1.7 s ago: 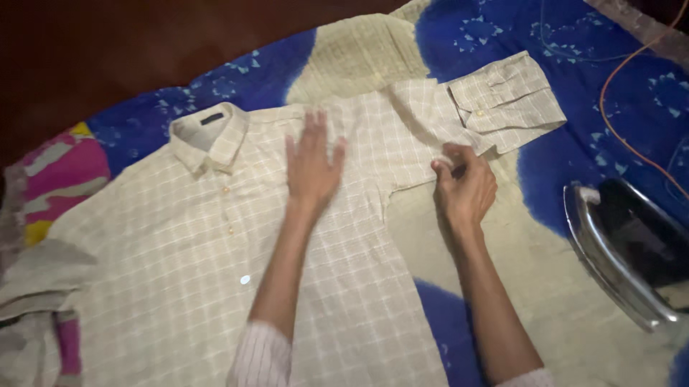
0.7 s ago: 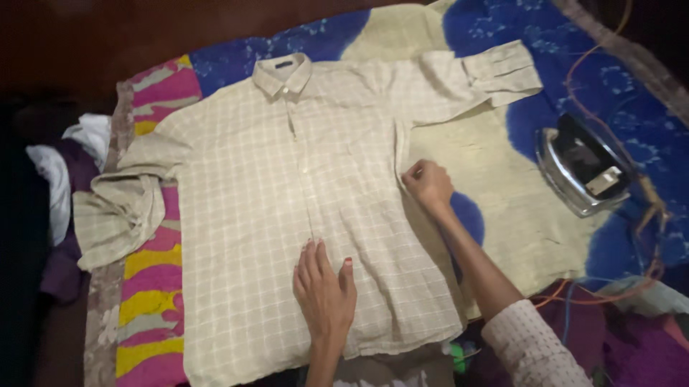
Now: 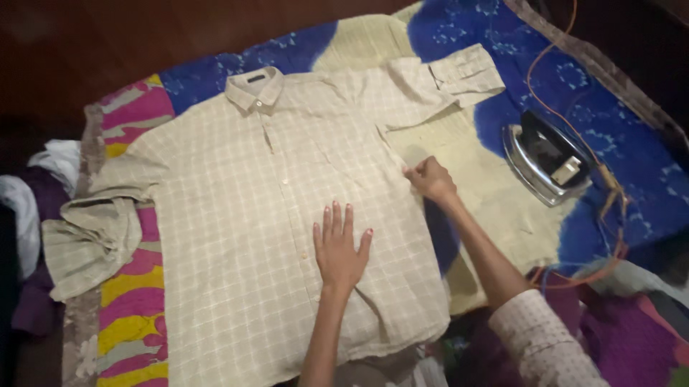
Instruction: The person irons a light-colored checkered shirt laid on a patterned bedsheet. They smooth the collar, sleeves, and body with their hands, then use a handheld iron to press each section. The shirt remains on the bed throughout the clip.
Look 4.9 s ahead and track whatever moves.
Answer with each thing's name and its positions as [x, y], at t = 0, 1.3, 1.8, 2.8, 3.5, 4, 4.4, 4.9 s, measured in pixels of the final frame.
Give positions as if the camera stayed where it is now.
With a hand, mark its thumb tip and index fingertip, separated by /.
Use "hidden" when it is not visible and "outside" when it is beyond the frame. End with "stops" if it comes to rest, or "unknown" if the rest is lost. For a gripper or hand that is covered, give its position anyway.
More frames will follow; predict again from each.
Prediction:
left hand: [368, 231]/[346, 206] [343, 253]/[329, 253] [345, 189]/[317, 167] [347, 253]/[317, 226] [331, 296]/[302, 271] [302, 275]/[294, 266] [190, 275]/[167, 274] [268, 259]/[245, 240]
right hand: [402, 171]/[417, 172] [414, 165]/[428, 168] [389, 136]/[399, 133] [378, 218]/[385, 181] [381, 235]/[383, 198] [301, 176]/[307, 173] [281, 175]/[286, 163] [192, 218]/[183, 180]

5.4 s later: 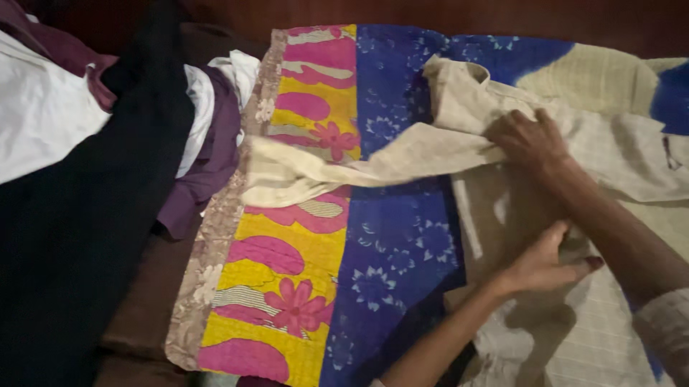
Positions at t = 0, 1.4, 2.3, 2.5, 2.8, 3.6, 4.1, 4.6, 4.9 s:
beige checkered shirt: [538, 204] [579, 239] [541, 200] [550, 200] [541, 208] [539, 201] [542, 204] [539, 200] [545, 195]
left hand: [598, 263]/[583, 220] [264, 217]/[251, 211] [255, 272]/[243, 266] [288, 216]/[271, 204] [431, 107]/[430, 125] [431, 109]/[428, 107] [430, 130]/[414, 144] [414, 128]/[409, 122] [395, 147]/[390, 167]
right hand: [507, 154]/[490, 136] [550, 188]/[529, 158] [475, 66]/[472, 79] [517, 79]/[505, 91] [519, 191]/[505, 204] [514, 186]/[506, 217] [505, 192]/[503, 211] [508, 199]/[504, 206] [514, 206]/[524, 222]

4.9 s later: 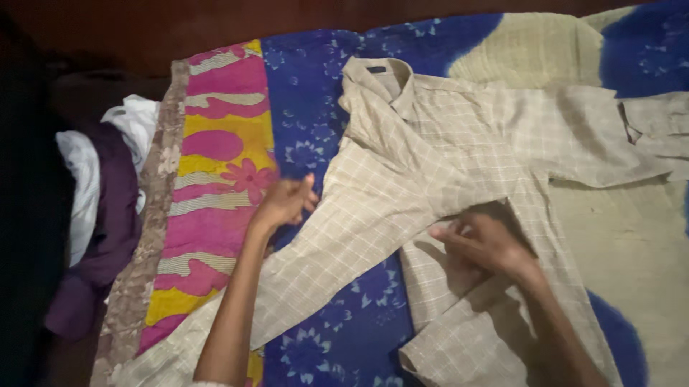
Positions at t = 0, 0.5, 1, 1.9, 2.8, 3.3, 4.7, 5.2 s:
beige checkered shirt: [468, 210] [465, 210] [465, 207] [466, 214] [459, 216] [461, 232] [463, 221] [466, 212]
left hand: [310, 179]/[312, 200] [310, 234]/[299, 239] [325, 216]/[307, 243] [326, 185]/[318, 197] [213, 264]/[205, 280] [167, 358]/[137, 371] [292, 179]/[289, 197] [348, 145]/[336, 149]
right hand: [437, 230]/[454, 242] [353, 169]/[353, 133] [339, 186]/[353, 127] [336, 188]/[352, 130] [334, 235]/[322, 187] [347, 182]/[326, 168] [355, 221]/[347, 181] [335, 217]/[345, 164]

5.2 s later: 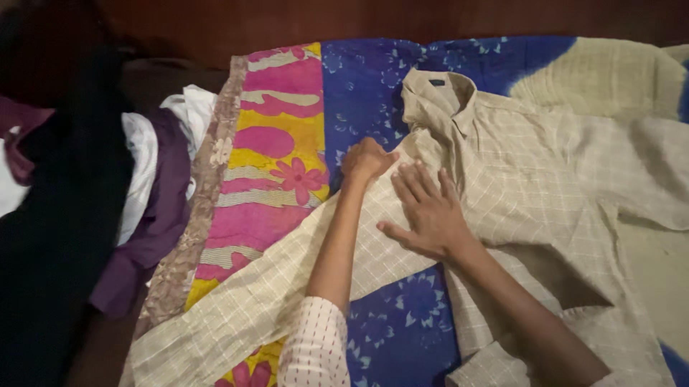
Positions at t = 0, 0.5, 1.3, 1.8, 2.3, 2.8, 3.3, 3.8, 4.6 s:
beige checkered shirt: [517, 236] [516, 233] [517, 239] [525, 241] [522, 240] [520, 238] [512, 239] [513, 242] [501, 243]
left hand: [397, 155]/[383, 157] [365, 160]/[339, 162] [354, 176]/[354, 178] [352, 183]/[329, 174] [332, 208]/[319, 205] [312, 226]/[283, 226] [201, 268]/[192, 276] [231, 298]/[209, 297] [202, 321]/[158, 341]
right hand: [381, 225]/[397, 173] [377, 236]/[383, 181] [345, 252]/[364, 190] [346, 260]/[353, 198] [346, 264]/[351, 200] [346, 262]/[351, 200] [342, 257]/[344, 204] [301, 281]/[293, 234] [300, 289]/[294, 234]

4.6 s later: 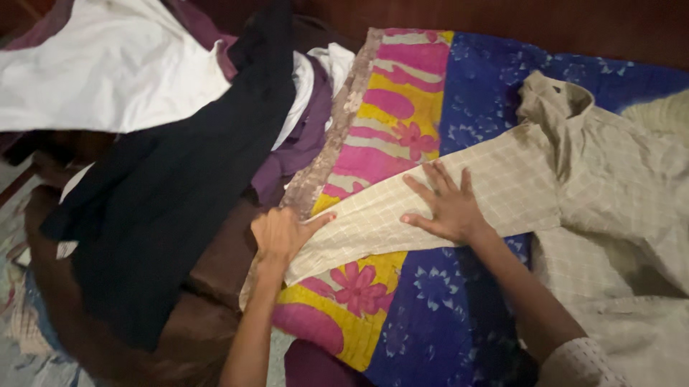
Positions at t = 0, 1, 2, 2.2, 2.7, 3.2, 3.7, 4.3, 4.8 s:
beige checkered shirt: [598, 231] [614, 239] [614, 239] [614, 239] [581, 244] [590, 239] [604, 228] [617, 235] [617, 235]
left hand: [330, 218]/[293, 224] [375, 284]/[360, 218] [452, 216]/[421, 175] [456, 210]/[422, 174] [529, 95]/[510, 112] [566, 83]/[562, 91] [530, 126]/[523, 125] [530, 110]/[518, 112] [530, 179]/[514, 140]
right hand: [404, 221]/[409, 178] [401, 228]/[410, 178] [500, 171]/[502, 152] [513, 166]/[512, 142] [517, 159]/[537, 137] [509, 165]/[521, 138] [497, 167]/[541, 135] [495, 177]/[542, 140] [538, 152]/[547, 123]

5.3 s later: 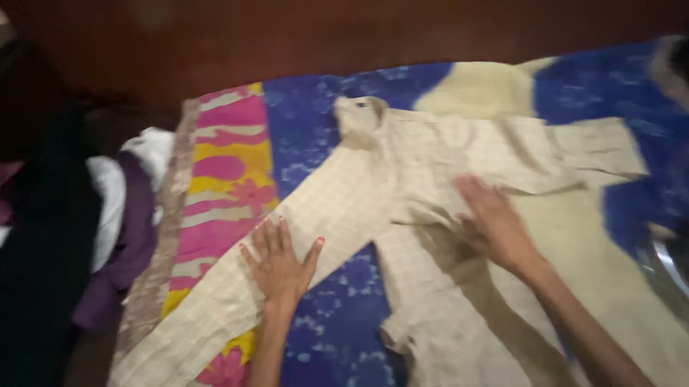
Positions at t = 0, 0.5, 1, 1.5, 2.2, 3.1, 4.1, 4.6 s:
black and chrome iron: hidden [653, 272] [635, 268] [383, 207] [348, 167] [355, 171] [353, 190] [342, 194]
left hand: [321, 241]/[278, 217] [634, 332]/[589, 263] [417, 261]/[386, 227] [309, 226]/[301, 201] [319, 225]/[296, 203] [308, 221]/[286, 204] [301, 219]/[281, 202] [298, 224]/[280, 209]
right hand: [462, 221]/[460, 181] [671, 238]/[675, 244] [626, 224]/[622, 243] [369, 166]/[382, 190] [332, 125]/[347, 135] [341, 132]/[354, 141] [329, 151]/[347, 175] [317, 154]/[337, 176]

